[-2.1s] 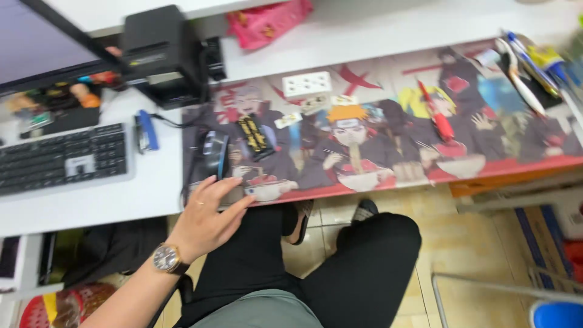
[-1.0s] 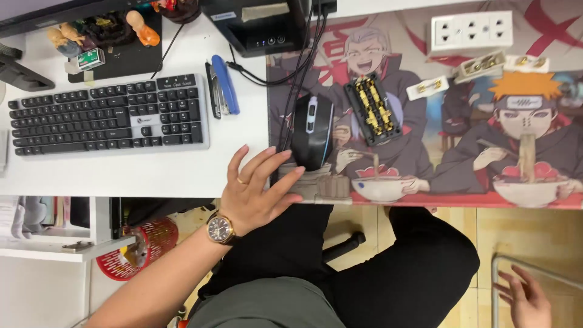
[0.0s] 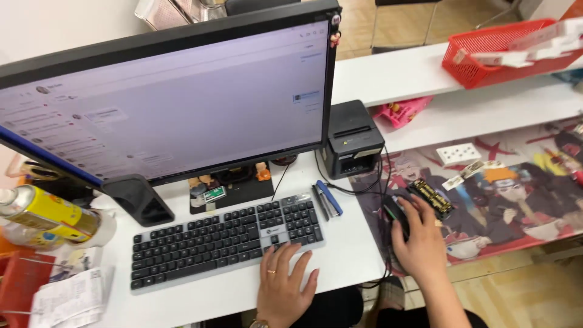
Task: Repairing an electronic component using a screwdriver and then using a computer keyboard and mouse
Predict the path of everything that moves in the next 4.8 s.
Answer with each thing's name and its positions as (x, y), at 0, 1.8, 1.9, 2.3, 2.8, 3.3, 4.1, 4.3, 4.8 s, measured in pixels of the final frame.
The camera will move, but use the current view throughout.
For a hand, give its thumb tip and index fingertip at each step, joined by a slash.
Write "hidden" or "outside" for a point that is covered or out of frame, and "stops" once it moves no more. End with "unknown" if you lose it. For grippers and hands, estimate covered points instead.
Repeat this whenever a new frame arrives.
black wired computer mouse: (400, 211) (413, 208) (415, 210) (403, 213) (406, 221) (403, 217) (405, 217) (408, 214) (399, 218)
left hand: (316, 269)/(310, 254) (318, 268)/(315, 251) (319, 269)/(316, 249) (322, 270)/(314, 241) (229, 294)/(207, 264) (220, 280)/(200, 256) (222, 277)/(206, 254) stops
right hand: (396, 223)/(400, 200) (405, 211)/(423, 205) (404, 212)/(418, 202) (395, 218)/(400, 199) (398, 226)/(402, 207) (393, 224)/(401, 197) (398, 223)/(402, 201) (399, 218)/(402, 199) (391, 220)/(395, 202)

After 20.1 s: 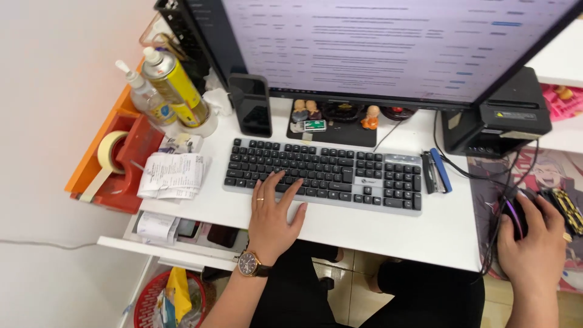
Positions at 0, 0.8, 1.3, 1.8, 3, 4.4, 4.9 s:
black wired computer mouse: (517, 215) (513, 216) (514, 210) (516, 213) (531, 219) stops
thin black mouse cable: (495, 223) (495, 223) (495, 223) (495, 223) (495, 223) (473, 230) (520, 270)
left hand: (303, 204)/(301, 181) (300, 201)/(298, 180) (303, 200)/(300, 178) (304, 193)/(305, 175) (283, 202)/(277, 184) (441, 280)/(412, 255) (506, 304)/(481, 271)
right hand: (506, 219)/(521, 197) (505, 219)/(519, 197) (507, 215)/(520, 194) (512, 209)/(528, 203) (540, 229)/(539, 211) outside outside

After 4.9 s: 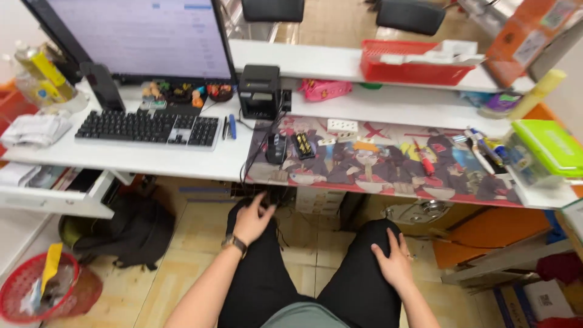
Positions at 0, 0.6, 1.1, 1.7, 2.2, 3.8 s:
thin black mouse cable: (250, 166) (219, 150) (213, 136) (230, 138) stops
left hand: (271, 208)/(266, 193) (205, 177)/(206, 181) (209, 170)/(203, 177) (195, 131)/(188, 126) (169, 124)/(156, 112) (185, 139)/(176, 121)
right hand: (374, 246)/(388, 230) (375, 244)/(390, 228) (373, 246)/(387, 230) (381, 247)/(393, 229) (287, 149)/(289, 139) (275, 151)/(280, 137)

